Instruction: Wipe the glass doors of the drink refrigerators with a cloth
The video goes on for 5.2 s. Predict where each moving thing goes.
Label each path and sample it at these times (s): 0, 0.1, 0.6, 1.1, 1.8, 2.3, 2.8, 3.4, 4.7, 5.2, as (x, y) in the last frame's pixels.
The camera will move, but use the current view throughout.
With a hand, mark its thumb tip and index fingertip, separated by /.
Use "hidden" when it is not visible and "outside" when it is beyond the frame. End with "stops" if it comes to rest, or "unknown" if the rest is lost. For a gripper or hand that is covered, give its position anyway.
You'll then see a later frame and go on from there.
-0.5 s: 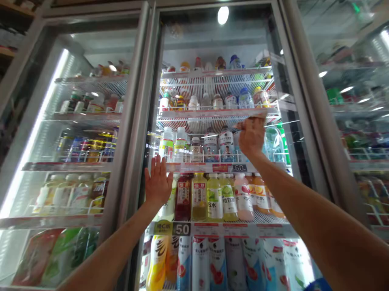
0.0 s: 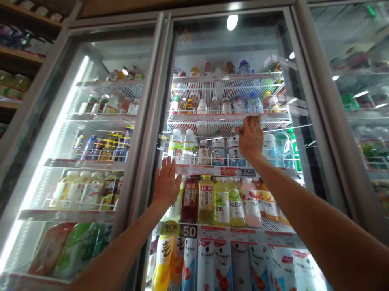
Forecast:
small beige cloth: (251, 122) (217, 128) (214, 137) (229, 148) (248, 161) (279, 169) (290, 176) (261, 159) (193, 193) (229, 218)
left hand: (179, 174)/(174, 160) (179, 174)/(174, 160) (179, 174)/(174, 160) (183, 176)/(173, 161) (190, 193)/(184, 175) (197, 202)/(191, 181) (199, 205)/(191, 184) (199, 207)/(192, 186) (155, 277)/(153, 248) (195, 282)/(195, 252)
right hand: (241, 135)/(240, 122) (217, 142)/(211, 129) (214, 155)/(209, 143) (227, 166)/(222, 153) (246, 178)/(238, 167) (272, 181)/(268, 172) (274, 189)/(277, 173) (249, 174)/(254, 158) (191, 220)/(185, 203) (231, 243)/(222, 224)

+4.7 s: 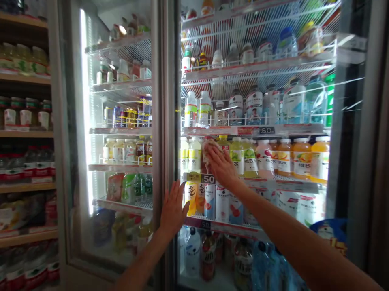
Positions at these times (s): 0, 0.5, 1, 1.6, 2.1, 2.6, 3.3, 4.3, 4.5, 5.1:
small beige cloth: (210, 148) (243, 166) (255, 187) (273, 189) (257, 166) (237, 171) (208, 190) (202, 156) (209, 160) (247, 145)
left hand: (186, 201)/(183, 185) (215, 205)/(214, 188) (230, 212)/(230, 194) (235, 217)/(236, 199) (219, 214)/(218, 197) (208, 211)/(208, 194) (190, 210)/(191, 193) (182, 206)/(182, 188) (188, 201)/(187, 184) (214, 186)/(212, 169)
right hand: (210, 168)/(204, 155) (243, 184)/(236, 171) (257, 198)/(248, 186) (273, 205)/(263, 193) (256, 187)/(249, 175) (236, 192)/(230, 179) (213, 205)/(204, 194) (203, 176)/(195, 163) (213, 176)/(203, 165) (245, 159)/(239, 146)

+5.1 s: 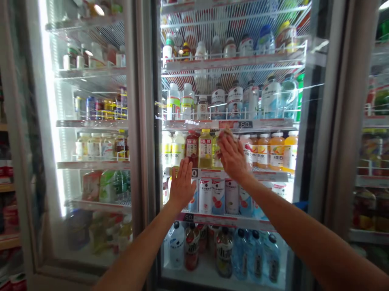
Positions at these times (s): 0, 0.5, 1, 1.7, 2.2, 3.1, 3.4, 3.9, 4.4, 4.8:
small beige cloth: (225, 137) (240, 142) (237, 144) (287, 139) (240, 148) (170, 161) (189, 176) (232, 183) (256, 207) (269, 202)
left hand: (194, 179)/(191, 162) (204, 175)/(195, 157) (204, 175)/(195, 157) (199, 174)/(188, 155) (191, 179)/(180, 161) (158, 205)/(153, 188) (166, 214)/(163, 197) (201, 213)/(198, 196) (215, 216)/(214, 198) (215, 217)/(214, 198)
right hand: (223, 152)/(218, 139) (237, 157)/(235, 141) (238, 159)/(235, 144) (265, 149)/(270, 135) unknown

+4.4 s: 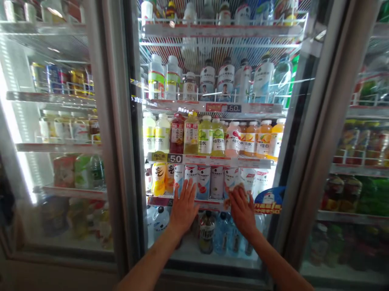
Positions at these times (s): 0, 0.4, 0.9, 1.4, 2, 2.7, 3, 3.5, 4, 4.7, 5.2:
small beige cloth: (237, 192) (249, 188) (247, 184) (240, 171) (238, 160) (264, 152) (246, 159) (276, 141) (274, 133) (243, 136) (259, 123)
left hand: (197, 201)/(196, 184) (197, 202)/(197, 184) (191, 196)/(187, 176) (188, 194)/(185, 175) (187, 193)/(180, 173) (186, 192)/(181, 173) (186, 191)/(180, 173) (187, 192)/(180, 172) (180, 183)/(171, 163) (176, 179)/(170, 159) (175, 175)/(167, 156)
right hand: (235, 199)/(232, 187) (244, 198)/(245, 186) (244, 191)/(244, 179) (234, 184)/(231, 171) (231, 176)/(230, 162) (248, 167)/(253, 153) (241, 173)/(239, 160) (252, 158)/(256, 143) (253, 150)/(260, 135) (235, 152)/(233, 138) (240, 142)/(243, 125)

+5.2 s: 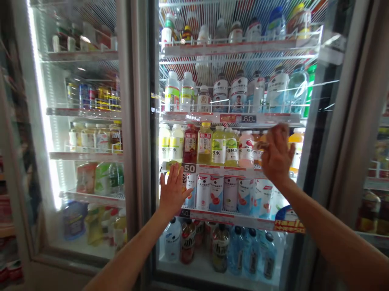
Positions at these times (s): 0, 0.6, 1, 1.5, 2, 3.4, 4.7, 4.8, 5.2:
small beige cloth: (277, 134) (245, 136) (247, 129) (207, 145) (212, 124) (162, 113) (171, 60) (212, 63) (197, 61)
left hand: (189, 185)/(183, 166) (188, 173)/(177, 154) (188, 173)/(178, 155) (188, 174)/(179, 156) (214, 156)/(209, 137) (179, 130)/(173, 117) (193, 78)/(186, 66) (213, 85)/(210, 71) (205, 83)/(200, 68)
right hand: (256, 153)/(260, 136) (241, 154)/(240, 138) (240, 148)/(240, 132) (214, 153)/(204, 141) (209, 143)/(211, 122) (267, 128)/(267, 110) (296, 104)/(304, 91) stops

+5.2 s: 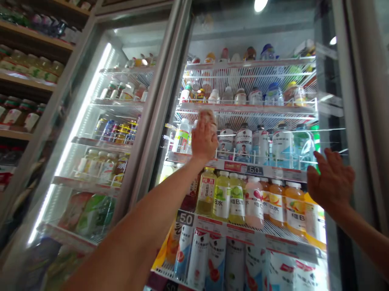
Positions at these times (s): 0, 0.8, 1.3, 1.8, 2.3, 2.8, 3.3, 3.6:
small beige cloth: (207, 118) (203, 121) (193, 121) (209, 129) (185, 131) (208, 136) (191, 134) (227, 151)
left hand: (213, 135)/(210, 123) (208, 125)/(205, 115) (200, 123)/(200, 115) (214, 135)/(221, 122) (197, 135)/(197, 124) (214, 143)/(216, 131) (201, 141)/(201, 129) (229, 160)/(233, 149)

